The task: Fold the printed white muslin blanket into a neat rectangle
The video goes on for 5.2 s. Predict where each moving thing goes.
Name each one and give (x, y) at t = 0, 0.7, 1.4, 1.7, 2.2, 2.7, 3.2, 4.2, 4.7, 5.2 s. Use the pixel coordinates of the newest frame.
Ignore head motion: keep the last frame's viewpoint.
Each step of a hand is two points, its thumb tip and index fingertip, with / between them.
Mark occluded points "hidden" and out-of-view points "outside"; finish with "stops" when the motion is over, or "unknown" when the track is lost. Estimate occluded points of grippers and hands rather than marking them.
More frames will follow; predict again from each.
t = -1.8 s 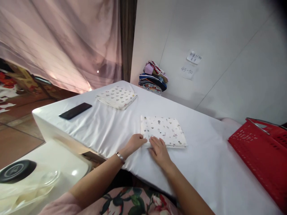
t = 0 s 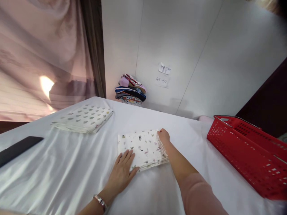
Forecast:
printed white muslin blanket: (143, 149) (143, 150) (143, 150) (144, 149) (145, 149) (145, 149) (153, 148) (149, 178) (146, 177) (147, 179)
left hand: (136, 168)/(136, 154) (136, 169)/(136, 155) (137, 169)/(136, 155) (137, 169)/(136, 155) (139, 175)/(140, 159) (128, 170)/(139, 159) (126, 158)/(139, 139) (128, 153)/(127, 150) (127, 153)/(125, 154) (127, 153)/(125, 154)
right hand: (159, 132)/(159, 133) (157, 130)/(159, 132) (150, 139)/(150, 134) (150, 146)/(150, 139) (172, 156)/(169, 149) (170, 159)/(161, 152) (178, 149)/(168, 143) (165, 144)/(165, 142) (163, 140)/(163, 141) (162, 152)/(160, 150)

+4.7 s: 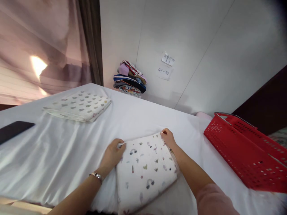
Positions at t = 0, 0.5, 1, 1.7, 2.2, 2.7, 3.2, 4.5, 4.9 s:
left hand: (125, 144)/(124, 144) (125, 144)/(124, 144) (125, 144)/(124, 145) (125, 144)/(124, 144) (125, 144)/(124, 145) (125, 144)/(124, 145) (125, 144)/(124, 145) (125, 144)/(125, 141) (138, 150)/(134, 139)
right hand: (162, 132)/(162, 133) (161, 145)/(159, 143) (162, 135)/(161, 136) (163, 131)/(162, 132) (164, 131)/(161, 130) (162, 132)/(161, 134) (161, 131)/(161, 134) (155, 143)/(157, 134) (155, 143)/(157, 134)

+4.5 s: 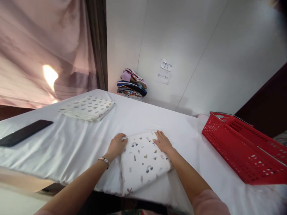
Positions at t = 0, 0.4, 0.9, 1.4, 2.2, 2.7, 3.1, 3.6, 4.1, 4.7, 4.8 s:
printed white muslin blanket: (144, 160) (144, 159) (145, 158) (145, 161) (147, 162) (148, 108) (139, 132) (139, 134) stops
left hand: (127, 139)/(127, 137) (138, 145)/(135, 136) (136, 139)/(134, 136) (136, 142)/(136, 138) (136, 144)/(137, 142) (132, 111)/(134, 107) (125, 149)/(130, 145) (127, 151)/(131, 146) (136, 147)/(137, 144) (136, 146)/(135, 148) (136, 147)/(136, 149)
right hand: (154, 140)/(155, 132) (154, 140)/(155, 133) (156, 137)/(150, 129) (154, 138)/(148, 135) (159, 137)/(153, 138) (165, 113)/(159, 110) (157, 146)/(150, 142) (158, 150)/(150, 145) (150, 147)/(148, 145) (151, 147)/(149, 147) (151, 149)/(149, 148)

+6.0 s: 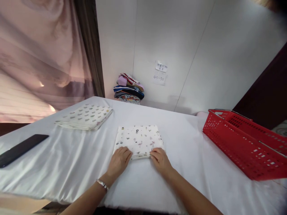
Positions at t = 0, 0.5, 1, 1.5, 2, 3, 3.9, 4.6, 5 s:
left hand: (132, 152)/(131, 155) (130, 153)/(130, 157) (128, 150)/(127, 142) (120, 153)/(119, 143) (120, 152)/(116, 146) (114, 135)/(111, 131) (125, 128)/(121, 123) (124, 142)/(122, 137) (130, 151)/(131, 148)
right hand: (153, 155)/(149, 155) (149, 144)/(150, 138) (149, 146)/(151, 139) (150, 146)/(151, 139) (150, 145)/(151, 139) (155, 142)/(156, 135) (154, 144)/(158, 140) (156, 146)/(157, 141) (157, 150)/(155, 147)

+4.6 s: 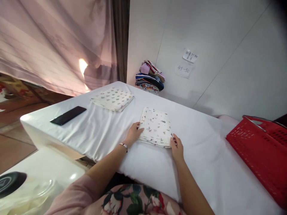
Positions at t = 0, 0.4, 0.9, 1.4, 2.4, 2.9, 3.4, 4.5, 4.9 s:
left hand: (142, 128)/(140, 123) (147, 138)/(148, 135) (148, 137)/(149, 138) (148, 138)/(148, 139) (150, 141)/(150, 139) (150, 138)/(149, 139) (151, 140)/(151, 139) (153, 142)/(153, 139) (156, 146)/(157, 140)
right hand: (172, 139)/(172, 135) (172, 143)/(171, 140) (171, 143)/(167, 142) (171, 144)/(167, 143) (170, 143)/(167, 141) (172, 145)/(170, 141) (170, 146)/(167, 141) (172, 145)/(168, 145) (172, 145)/(168, 144)

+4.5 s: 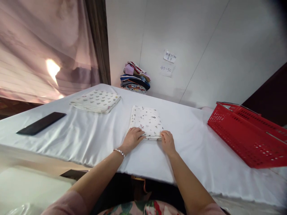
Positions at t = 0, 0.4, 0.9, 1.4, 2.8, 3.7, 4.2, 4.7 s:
left hand: (145, 136)/(145, 134) (148, 139)/(149, 134) (150, 137)/(150, 134) (150, 134)/(149, 133) (157, 135)/(159, 133) (157, 136)/(160, 135) (158, 135)/(160, 135) (158, 137)/(159, 138)

